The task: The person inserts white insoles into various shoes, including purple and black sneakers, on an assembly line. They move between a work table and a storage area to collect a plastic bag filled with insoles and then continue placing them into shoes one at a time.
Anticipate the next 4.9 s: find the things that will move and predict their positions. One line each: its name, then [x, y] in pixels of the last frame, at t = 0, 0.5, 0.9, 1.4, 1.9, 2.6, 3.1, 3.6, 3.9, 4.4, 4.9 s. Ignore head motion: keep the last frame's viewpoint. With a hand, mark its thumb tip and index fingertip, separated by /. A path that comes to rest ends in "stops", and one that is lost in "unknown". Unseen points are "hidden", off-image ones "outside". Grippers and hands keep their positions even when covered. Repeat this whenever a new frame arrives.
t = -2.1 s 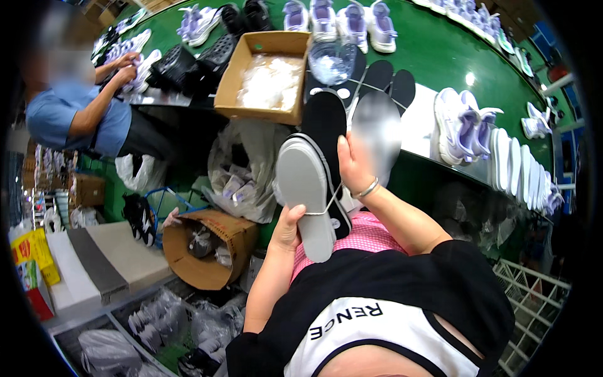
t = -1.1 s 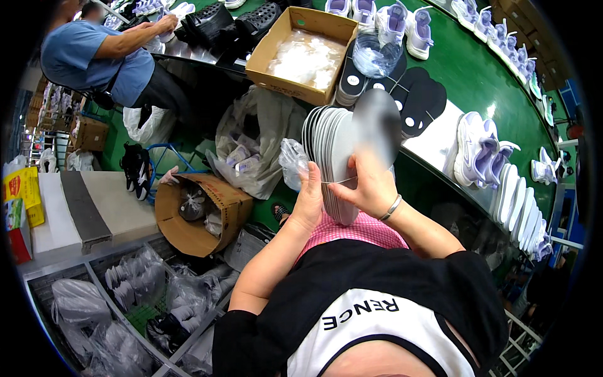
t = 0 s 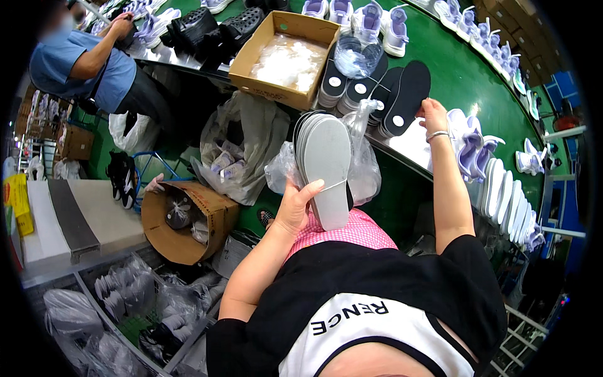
banded bundle of grey insoles: [324, 170] [316, 169] [330, 180] [321, 189] [328, 176] hidden hidden hidden hidden hidden hidden
clear plastic bag: [360, 168] [359, 167] [355, 176] [355, 184] [344, 179] [310, 196] [317, 194] [300, 202] [307, 201] [322, 214] [313, 202]
left hand: [322, 182]/[314, 157] [305, 181]/[306, 151] [317, 201]/[307, 168] [313, 200]/[297, 176] [261, 166]/[259, 165] [380, 264]/[387, 258] [333, 190]/[339, 180] [340, 198]/[330, 185] [319, 188]/[312, 191] [317, 176]/[312, 178] [322, 192]/[316, 190]
right hand: [424, 98]/[423, 100] [366, 139]/[372, 127] [425, 155]/[409, 152] [414, 236]/[400, 239] [443, 193]/[431, 193] [338, 235]/[312, 206] [342, 181]/[333, 197] [331, 181]/[326, 170] [339, 194]/[322, 175] [344, 193]/[332, 173] [377, 171]/[363, 175]

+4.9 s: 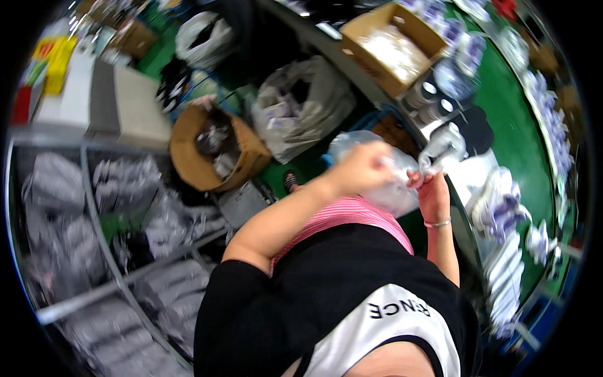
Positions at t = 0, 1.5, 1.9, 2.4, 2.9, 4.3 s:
clear plastic bag: [382, 174] [386, 165] [386, 169] [379, 180] [376, 181] [212, 156]
left hand: [387, 172]/[381, 168] [383, 173]/[380, 178] [373, 170]/[374, 169] [364, 162]/[365, 164] [363, 154]/[360, 155] [146, 248]/[144, 256]
right hand: [436, 179]/[424, 176] [407, 187]/[398, 184] [399, 183]/[395, 180] [388, 173]/[382, 166] [393, 195]/[389, 184] [241, 177]/[244, 172]

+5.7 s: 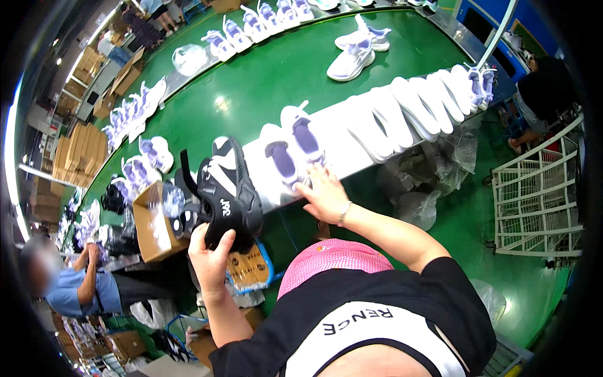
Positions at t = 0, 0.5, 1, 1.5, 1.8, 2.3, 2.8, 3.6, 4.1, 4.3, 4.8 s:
black insole with grey underside: [219, 194] [219, 194] [219, 194] [219, 194] [210, 183] [218, 187] [279, 128] [341, 143] [341, 141] [330, 137] [320, 137]
black sneaker with strap: [233, 188] [233, 132] [281, 117] [298, 130] [301, 129] [301, 129] [301, 129] [304, 134] [311, 136] stops
black sneaker with strap: [205, 193] [211, 130] [257, 131] [276, 146] stops
pair of white and purple sneakers: [293, 146] [295, 104] [326, 61] [324, 60] [305, 61] stops
left hand: [230, 234]/[220, 228] [232, 157]/[222, 154] [285, 136]/[274, 133] [306, 165]/[297, 151] [231, 193]/[214, 190] [221, 202]/[213, 197] [296, 154]/[283, 142] [311, 136]/[303, 119] [309, 120]/[300, 117] [307, 119]/[299, 116] [310, 123]/[305, 120]
right hand: [308, 207]/[300, 186] [320, 133]/[317, 123] [358, 77]/[353, 68] [360, 71]/[351, 62] [350, 84]/[345, 77] [309, 141]/[302, 133] [275, 145]/[288, 136] [336, 142]/[341, 151] [336, 139]/[340, 148] [320, 139]/[325, 146] [330, 144]/[333, 140]

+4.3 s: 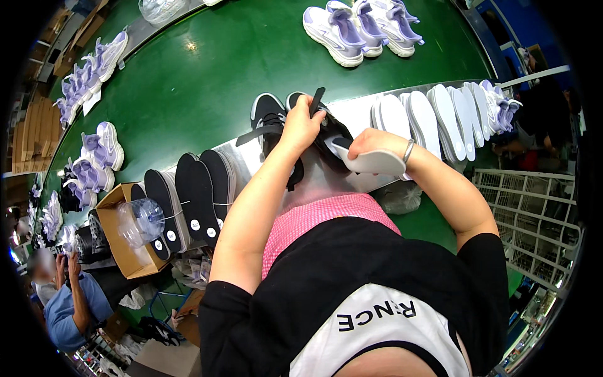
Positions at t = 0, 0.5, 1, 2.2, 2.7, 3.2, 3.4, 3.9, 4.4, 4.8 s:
black insole with grey underside: [367, 160] [341, 141] hidden [341, 150] [341, 150] [341, 150] [341, 150] [341, 150] hidden hidden
black sneaker with strap: [322, 130] [324, 130] [332, 135] [339, 139] [328, 140] [331, 140] [298, 128] [314, 138] [316, 137] [316, 131]
left hand: [325, 113]/[312, 104] [329, 118]/[320, 112] [329, 118]/[323, 115] [333, 122]/[330, 119] [324, 128]/[323, 124] [325, 118]/[318, 107] [349, 142]/[335, 120] [128, 216]/[112, 216] [323, 134]/[316, 123] [320, 138]/[308, 121]
right hand: [353, 158]/[357, 166] [352, 153]/[354, 145] [351, 151]/[351, 151] [343, 131]/[343, 139] [343, 154]/[344, 156] [360, 133]/[356, 141] [363, 145]/[360, 152] [349, 163]/[348, 163] [332, 158]/[336, 159] [342, 152]/[344, 153]

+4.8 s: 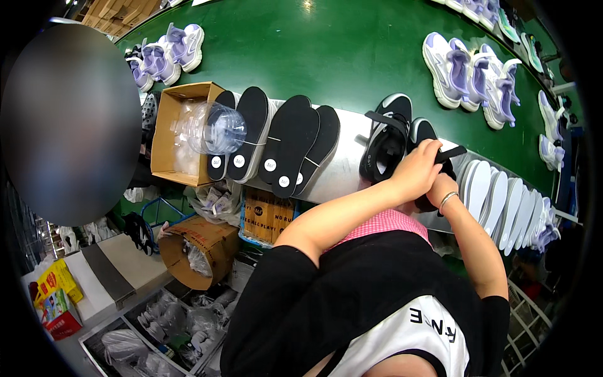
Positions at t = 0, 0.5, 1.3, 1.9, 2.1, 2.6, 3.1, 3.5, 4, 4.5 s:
black insole with grey underside: [293, 146] [303, 151] [428, 185] [414, 162] [421, 179] hidden hidden hidden hidden [395, 175]
black sneaker with strap: [429, 156] [429, 162] [446, 159] stops
black sneaker with strap: [387, 138] [387, 138] [388, 137] [390, 145] [399, 156] [398, 149] [401, 150] [413, 157] [409, 154] [396, 161]
left hand: [437, 165]/[437, 146] [300, 154]/[276, 130] [387, 161]/[393, 139] [409, 139]/[405, 135] [412, 134]/[406, 134] [413, 134]/[408, 134] [415, 131]/[411, 131] [426, 132]/[417, 134] [423, 126]/[418, 130] [363, 158]/[366, 149]
right hand: [431, 185]/[430, 187] [430, 201]/[438, 184] [423, 207]/[435, 200] [405, 178]/[409, 172] [424, 207]/[432, 195] [407, 176]/[406, 173] [412, 177]/[415, 171] [422, 168]/[419, 161] [435, 156]/[432, 159] [435, 194]/[431, 185]

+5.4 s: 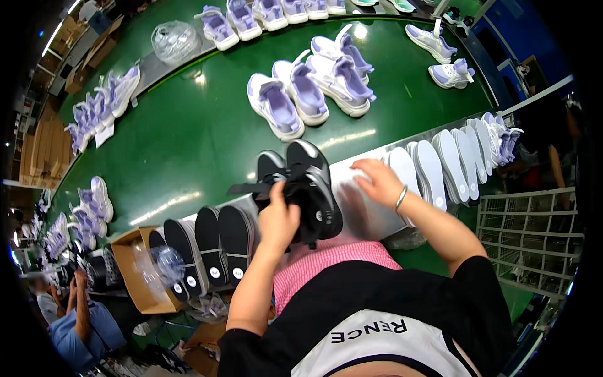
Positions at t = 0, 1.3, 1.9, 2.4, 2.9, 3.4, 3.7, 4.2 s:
black sneaker with strap: [314, 188] [143, 183] stops
black sneaker with strap: [272, 184] [134, 164] stops
pair of white and purple sneakers: [231, 24] [231, 24] [253, 59] [191, 134] [178, 148] [174, 148] [167, 145] [167, 145]
pair of white and purple sneakers: [282, 10] [282, 10] [282, 15] [254, 103] [251, 121] [251, 121] [251, 121] [215, 121]
pair of white and purple sneakers: [326, 7] [326, 7] [326, 7] [326, 7] outside outside [239, 20] [235, 53]
left hand: [289, 202]/[275, 179] [279, 35]/[268, 19] [276, 76]/[268, 70] [209, 164]/[195, 157] [194, 182]/[180, 172] [191, 179]/[179, 169] [194, 147]/[188, 130] [228, 131]/[220, 129]
right hand: [358, 180]/[354, 169] [353, 15]/[349, 4] [293, 31]/[292, 19] [268, 121]/[265, 109] [321, 9]/outside [326, 11]/[329, 1] [256, 24]/[260, 22] [246, 99]/[251, 82]

